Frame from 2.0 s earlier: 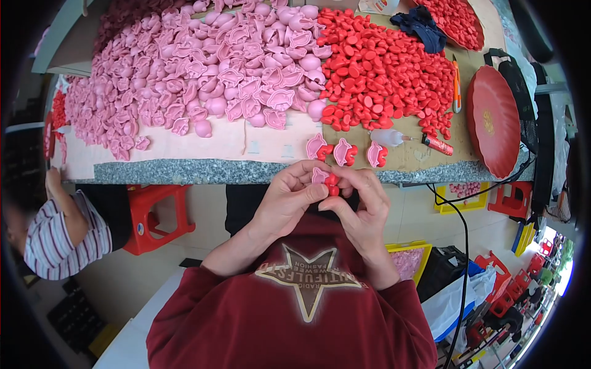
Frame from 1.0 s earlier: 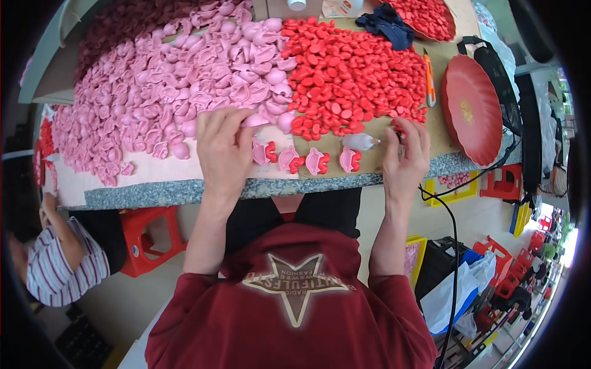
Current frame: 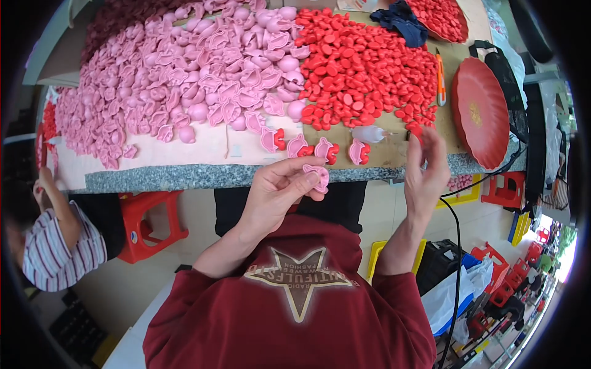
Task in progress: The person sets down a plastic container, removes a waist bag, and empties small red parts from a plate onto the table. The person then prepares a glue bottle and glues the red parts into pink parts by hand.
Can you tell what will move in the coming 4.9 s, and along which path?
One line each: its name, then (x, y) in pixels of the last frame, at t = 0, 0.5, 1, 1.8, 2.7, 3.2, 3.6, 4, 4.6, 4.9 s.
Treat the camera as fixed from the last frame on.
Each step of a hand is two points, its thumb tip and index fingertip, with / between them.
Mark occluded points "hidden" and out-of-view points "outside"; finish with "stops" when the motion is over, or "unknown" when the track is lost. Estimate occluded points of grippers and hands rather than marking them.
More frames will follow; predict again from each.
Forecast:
pink plastic half shell: (317, 177) (325, 175) (324, 184) (316, 182) (279, 161) (254, 177) (273, 189) (281, 188) (276, 177) (265, 176)
red plastic feet piece: (416, 131) (337, 176) (335, 185) (325, 189) (296, 157) (269, 176) (267, 198) (277, 199) (267, 187) (255, 183)
translucent glue bottle: (369, 134) (369, 134) (369, 134) (369, 134) (369, 134) (369, 134) (369, 134) (369, 134) (370, 134) (394, 158)
left hand: (313, 177)/(321, 160) (326, 189)/(327, 165) (323, 193)/(328, 175) (315, 182)/(330, 179) (289, 169)/(285, 149) (266, 187)/(262, 167) (272, 203)/(273, 171) (276, 198)/(281, 171) (260, 189)/(275, 161) (244, 186)/(265, 161)
right hand: (411, 141)/(417, 129) (342, 184)/(346, 167) (336, 189)/(338, 170) (314, 209)/(328, 175) (343, 190)/(356, 170) (364, 183)/(374, 178) (280, 192)/(282, 181) (320, 185)/(321, 180) (363, 143)/(378, 126) (383, 164)/(395, 143)

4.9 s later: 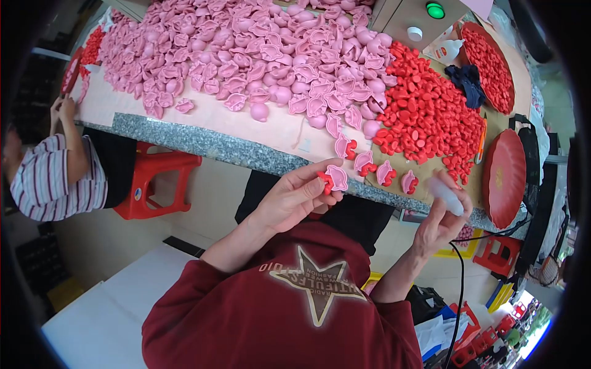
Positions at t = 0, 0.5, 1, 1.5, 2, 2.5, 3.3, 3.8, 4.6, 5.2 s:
pink plastic half shell: (337, 178) (341, 182) (342, 181) (346, 185) (348, 188) (348, 188) (342, 179) (338, 174) stops
red plastic feet piece: (325, 182) (330, 184) (331, 184) (334, 186) (337, 188) (337, 189) (332, 186) stops
translucent glue bottle: (445, 196) (394, 222) (385, 215) (393, 214) (396, 212) (397, 212) (393, 214) (395, 217) (395, 218) (389, 221)
left hand: (317, 181)/(337, 165) (321, 182)/(342, 167) (323, 183)/(343, 168) (327, 184)/(347, 171) (330, 187)/(350, 174) (332, 188)/(351, 171) (323, 185)/(340, 164) (323, 181)/(336, 155) (324, 181)/(336, 155) (327, 183)/(339, 156)
right hand: (436, 198)/(448, 184) (377, 226)/(391, 204) (371, 216)/(381, 199) (379, 214)/(389, 198) (382, 213)/(393, 196) (383, 213)/(394, 196) (378, 214)/(393, 197) (378, 216)/(394, 199) (379, 217)/(394, 199) (373, 219)/(389, 202)

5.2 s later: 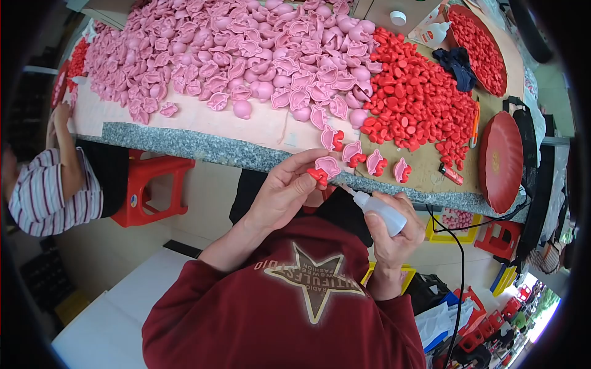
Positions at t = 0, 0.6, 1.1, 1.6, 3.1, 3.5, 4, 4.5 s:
pink plastic half shell: (328, 167) (336, 174) (318, 177) (216, 178) (245, 171) (256, 173) (267, 178) (282, 193)
red plastic feet piece: (319, 177) (324, 179) (305, 182) (207, 185) (239, 179) (251, 183) (260, 181) (276, 189)
pink plastic half shell: hidden hidden hidden (198, 104) (246, 174) (260, 177) (269, 182) (284, 194)
translucent glue bottle: (380, 213) (438, 181) (431, 161) stops
left hand: (313, 177)/(325, 148) (310, 178)/(327, 157) (294, 180)/(317, 162) (207, 187)/(228, 162) (243, 176)/(263, 157) (259, 179)/(275, 161) (274, 189)/(281, 166) (292, 198)/(293, 162)
right hand: (363, 212)/(379, 193) (427, 181)/(438, 173) (431, 188)/(449, 187) (215, 110)/(212, 100) (271, 188)/(263, 158) (278, 189)/(274, 161) (283, 191)/(285, 167) (297, 198)/(298, 177)

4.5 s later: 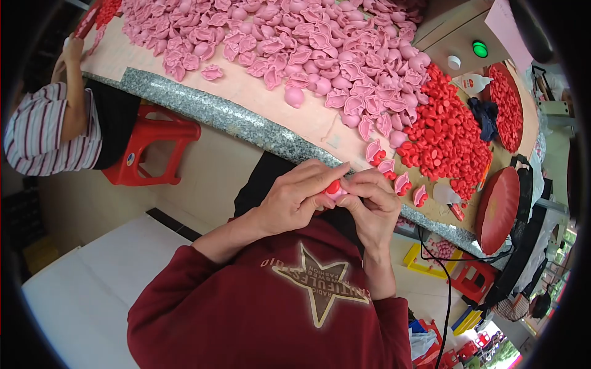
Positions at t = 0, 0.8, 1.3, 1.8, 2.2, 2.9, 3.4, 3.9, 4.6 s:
pink shell with red feet attached: (375, 153) (375, 153) (375, 153) (375, 153) (375, 153) (375, 153) (375, 153) (379, 152) (368, 182)
pink plastic half shell: (338, 192) (362, 197) (364, 195) (364, 198) (370, 184) (374, 219) (494, 223) (491, 209) (491, 209)
red plastic feet piece: (332, 187) (378, 194) (380, 195) (375, 196) (376, 175) (378, 218) (498, 217) (497, 208) (497, 208)
pink plastic half shell: (339, 194) (364, 198) (365, 197) (364, 200) (372, 188) (375, 222) (494, 226) (492, 209) (492, 209)
left hand: (332, 198)/(346, 165) (367, 213)/(371, 185) (365, 213)/(364, 188) (352, 198)/(358, 185) (370, 195)/(387, 183) (371, 224)/(375, 207) (369, 199)/(379, 181) (381, 160)/(381, 140) (368, 179)/(380, 167)
right hand: (336, 200)/(345, 179) (374, 207)/(375, 194) (374, 208)/(375, 188) (356, 206)/(381, 188) (361, 202)/(388, 182) (370, 229)/(388, 207) (494, 222)/(500, 224) (444, 220)/(451, 217) (442, 197)/(458, 194)

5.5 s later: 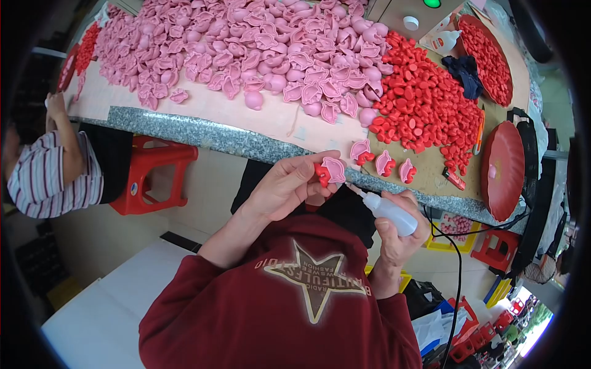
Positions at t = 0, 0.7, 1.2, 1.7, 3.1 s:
translucent glue bottle: (391, 213) (379, 208) (383, 206) (388, 205) (383, 207)
left hand: (309, 162)/(336, 154) (314, 164)/(335, 154) (317, 169)/(339, 162) (320, 170)/(341, 164) (319, 173)/(340, 165)
right hand: (369, 219)/(386, 195) (360, 211)/(375, 189) (364, 207)/(380, 186) stops

